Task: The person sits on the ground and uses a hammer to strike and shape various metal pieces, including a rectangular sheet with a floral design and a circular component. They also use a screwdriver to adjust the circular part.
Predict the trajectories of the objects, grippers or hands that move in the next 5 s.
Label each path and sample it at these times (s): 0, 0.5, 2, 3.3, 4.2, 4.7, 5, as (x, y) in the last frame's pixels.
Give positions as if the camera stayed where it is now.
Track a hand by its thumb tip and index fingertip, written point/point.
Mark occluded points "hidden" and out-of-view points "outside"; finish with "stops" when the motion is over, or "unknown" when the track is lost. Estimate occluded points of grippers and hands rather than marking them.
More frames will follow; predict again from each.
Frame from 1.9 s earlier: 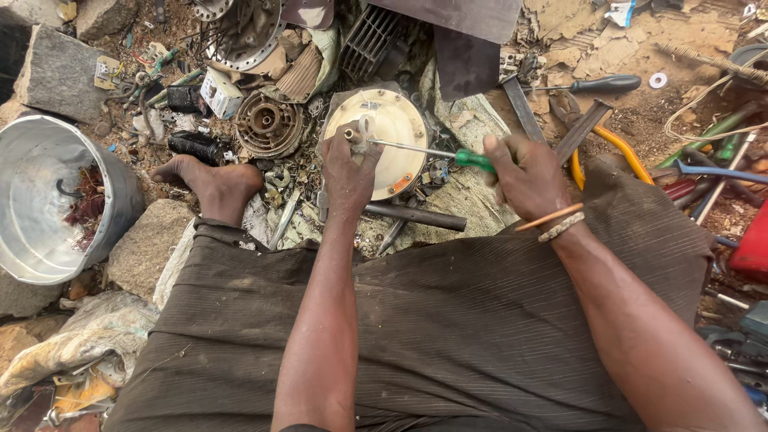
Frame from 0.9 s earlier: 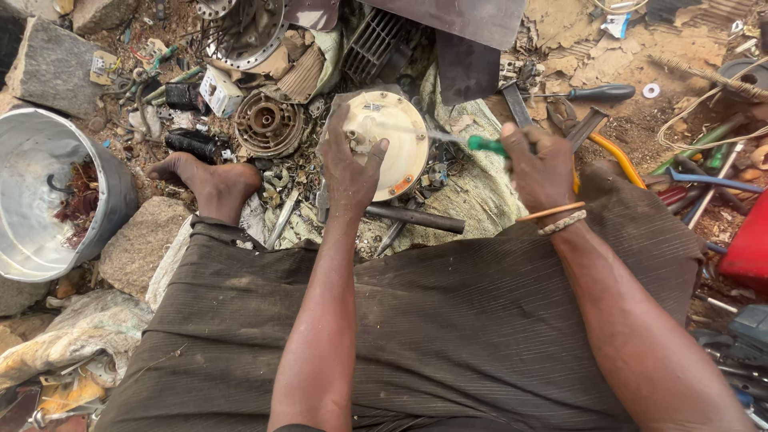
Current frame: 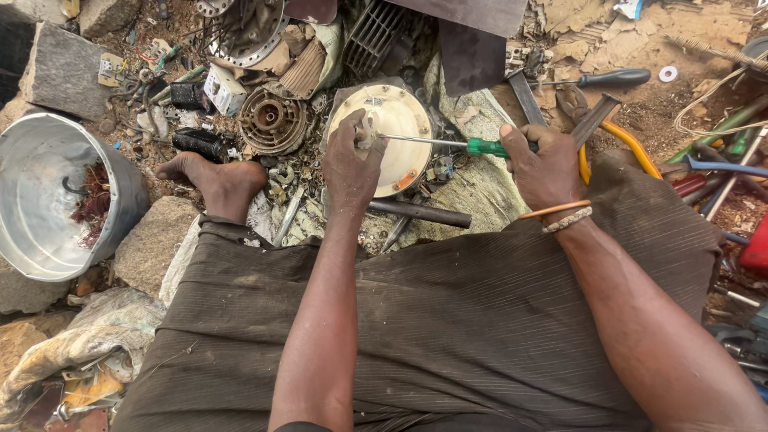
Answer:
right hand: (503, 129)/(504, 154) (498, 128)/(503, 158) (490, 136)/(501, 158) (490, 137)/(500, 149) (484, 140)/(496, 135) (486, 136)/(503, 127) (493, 132)/(503, 142)

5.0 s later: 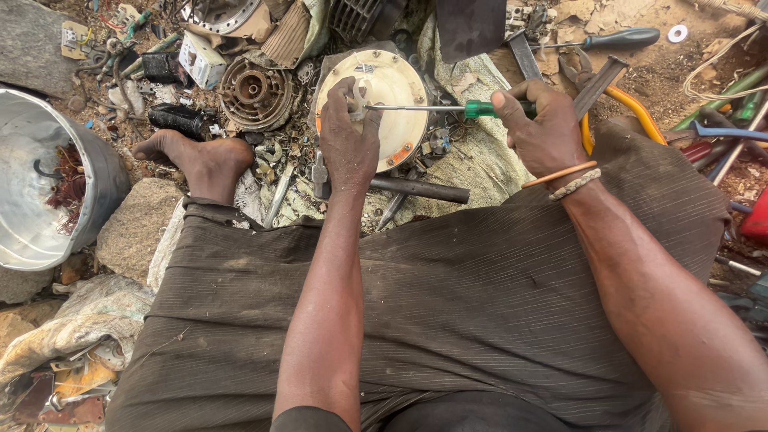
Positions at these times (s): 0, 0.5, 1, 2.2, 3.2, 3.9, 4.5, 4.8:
green-handled screwdriver: (468, 109) (469, 103) (467, 116) (471, 109) (470, 94) (513, 61) (543, 44) (561, 40)
left hand: (377, 111)/(352, 80) (377, 107)/(353, 82) (377, 109)/(354, 82) (380, 109)/(355, 80) (382, 113)/(355, 79) (362, 107)/(362, 105) (363, 103)/(358, 116) (377, 106)/(359, 98)
right hand: (493, 99)/(503, 110) (485, 103)/(504, 91) (498, 107)/(507, 127) (499, 98)/(504, 112) (493, 99)/(504, 85) (539, 65)/(547, 56) (572, 49)/(582, 46) (591, 45)/(600, 44)

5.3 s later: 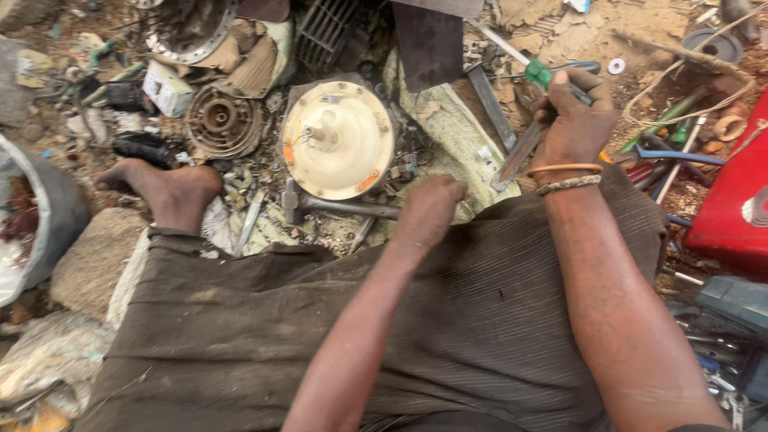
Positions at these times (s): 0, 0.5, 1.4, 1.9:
green-handled screwdriver: (530, 67) (539, 68) (603, 93) (603, 93)
left hand: (454, 195)/(462, 194) (454, 199)/(467, 190) (361, 297)/(361, 282) (388, 311)/(399, 295)
right hand: (560, 72)/(564, 73) (562, 75)/(570, 76) (502, 142)/(498, 140) (495, 164)/(501, 159)

